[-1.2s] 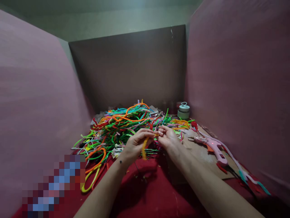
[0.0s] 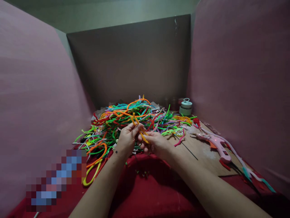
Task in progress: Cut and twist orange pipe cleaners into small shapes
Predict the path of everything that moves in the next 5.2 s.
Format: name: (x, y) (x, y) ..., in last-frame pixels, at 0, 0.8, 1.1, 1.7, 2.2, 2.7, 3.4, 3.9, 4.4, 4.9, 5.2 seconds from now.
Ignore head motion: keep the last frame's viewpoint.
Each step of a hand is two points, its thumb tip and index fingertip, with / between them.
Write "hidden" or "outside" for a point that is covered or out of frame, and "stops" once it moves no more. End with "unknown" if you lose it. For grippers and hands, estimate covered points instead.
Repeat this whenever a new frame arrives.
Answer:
orange pipe cleaner: (141, 132) (138, 132) (139, 132) (138, 126) (138, 125) (137, 126) (136, 125) (135, 124) (135, 125) (137, 124) (138, 124)
left hand: (142, 125)/(144, 128) (137, 125)/(139, 125) (137, 125)/(139, 126) (142, 128)/(143, 127) (145, 130)/(144, 131) (144, 129)/(143, 132) (144, 131)/(144, 132) (144, 131)/(144, 133) (143, 131)/(142, 135) (147, 133)/(146, 131) (145, 131)/(144, 126)
right hand: (143, 137)/(140, 140) (143, 138)/(136, 139) (143, 139)/(137, 138) (144, 137)/(143, 141) (145, 136)/(144, 136) (144, 138)/(144, 137) (147, 134)/(145, 134) (142, 137)/(142, 137) (143, 134)/(142, 139) (143, 138)/(145, 140) (143, 137)/(145, 139)

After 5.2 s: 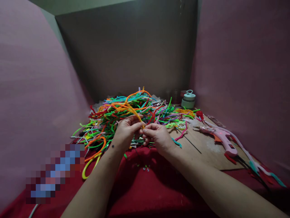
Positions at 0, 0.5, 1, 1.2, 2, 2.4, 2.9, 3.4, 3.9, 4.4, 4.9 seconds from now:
orange pipe cleaner: (137, 116) (141, 116) (138, 118) (139, 118) (140, 120) (138, 122) (140, 123) (141, 122) (148, 129) (137, 129) (140, 123)
left hand: (145, 124)/(144, 118) (145, 123)/(143, 125) (144, 125)/(142, 125) (145, 125)/(142, 126) (145, 125)/(142, 127) (142, 124)/(140, 130) (143, 124)/(141, 127) (143, 126)/(143, 128) (143, 128)/(143, 130) (140, 131)/(136, 134) (141, 125)/(140, 122)
right hand: (143, 130)/(145, 132) (144, 130)/(146, 131) (145, 128)/(143, 131) (143, 131)/(144, 133) (142, 134)/(144, 136) (142, 132)/(142, 135) (144, 131)/(143, 133) (144, 130)/(146, 133) (146, 132)/(148, 134) (144, 134)/(143, 139) (146, 126)/(147, 131)

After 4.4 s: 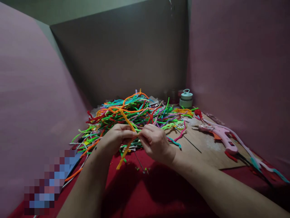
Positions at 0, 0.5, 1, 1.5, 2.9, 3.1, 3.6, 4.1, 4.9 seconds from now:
orange pipe cleaner: (134, 131) (136, 126) (142, 120) (137, 121) (140, 138) (139, 136) (142, 139) (143, 138) (151, 129)
left hand: (137, 134)/(133, 137) (137, 128)/(136, 124) (141, 130)/(137, 136) (137, 124)/(135, 129) (140, 136)/(139, 139) (139, 132)/(139, 134) (140, 130)/(140, 132) (141, 130)/(141, 133) (148, 138)/(153, 140)
right hand: (141, 137)/(141, 141) (142, 129)/(143, 133) (143, 133)/(144, 139) (141, 129)/(143, 131) (141, 141)/(143, 142) (139, 139)/(142, 140) (139, 139)/(140, 142) (141, 141)/(140, 140) (149, 127)/(151, 127)

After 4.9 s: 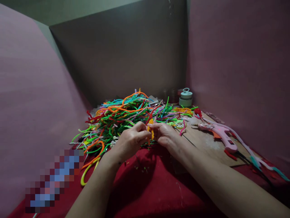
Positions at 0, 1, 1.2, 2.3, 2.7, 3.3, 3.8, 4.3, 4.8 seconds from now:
orange pipe cleaner: (150, 128) (145, 126) (146, 125) (145, 128) (146, 125) (145, 129) (147, 127) (147, 126) (142, 122)
left hand: (147, 137)/(151, 139) (142, 131)/(143, 133) (143, 131)/(143, 134) (145, 131)/(139, 134) (147, 133)/(142, 129) (148, 140)/(148, 130) (145, 133)/(145, 132) (145, 128)/(143, 133) (141, 127)/(139, 128)
right hand: (148, 127)/(150, 126) (146, 131)/(145, 130) (147, 131)/(144, 131) (143, 130)/(143, 132) (144, 126)/(144, 129) (144, 129)/(144, 130) (144, 126)/(144, 127) (146, 121)/(146, 125) (142, 126)/(142, 131)

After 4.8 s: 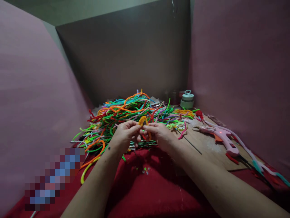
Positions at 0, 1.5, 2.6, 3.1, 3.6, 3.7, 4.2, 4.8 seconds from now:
left hand: (143, 127)/(140, 129) (147, 129)/(144, 131) (145, 127)/(144, 126) (147, 128)/(144, 128) (145, 133)/(142, 134) (144, 134)/(140, 135) (144, 130)/(143, 127) (144, 126)/(143, 128)
right hand: (143, 127)/(143, 131) (148, 120)/(151, 121) (145, 124)/(148, 127) (144, 124)/(147, 128) (148, 122)/(149, 124) (148, 122)/(148, 125) (146, 123)/(149, 125) (143, 128)/(146, 130)

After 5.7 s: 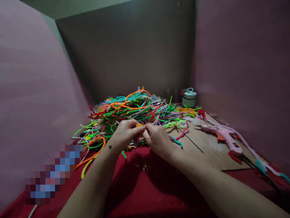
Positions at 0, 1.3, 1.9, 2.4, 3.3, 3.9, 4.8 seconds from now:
orange pipe cleaner: (140, 126) (142, 133) (142, 131) (144, 136) (145, 131) (144, 131) (151, 123)
left hand: (148, 128)/(143, 132) (142, 128)/(140, 130) (144, 128)/(142, 129) (141, 132)/(140, 136) (144, 126)/(145, 125) (142, 128)/(141, 132) (146, 126)/(145, 128)
right hand: (145, 130)/(144, 134) (141, 129)/(142, 131) (141, 132)/(143, 134) (140, 139)/(141, 139) (143, 133)/(145, 133) (141, 135)/(143, 136) (148, 120)/(151, 124)

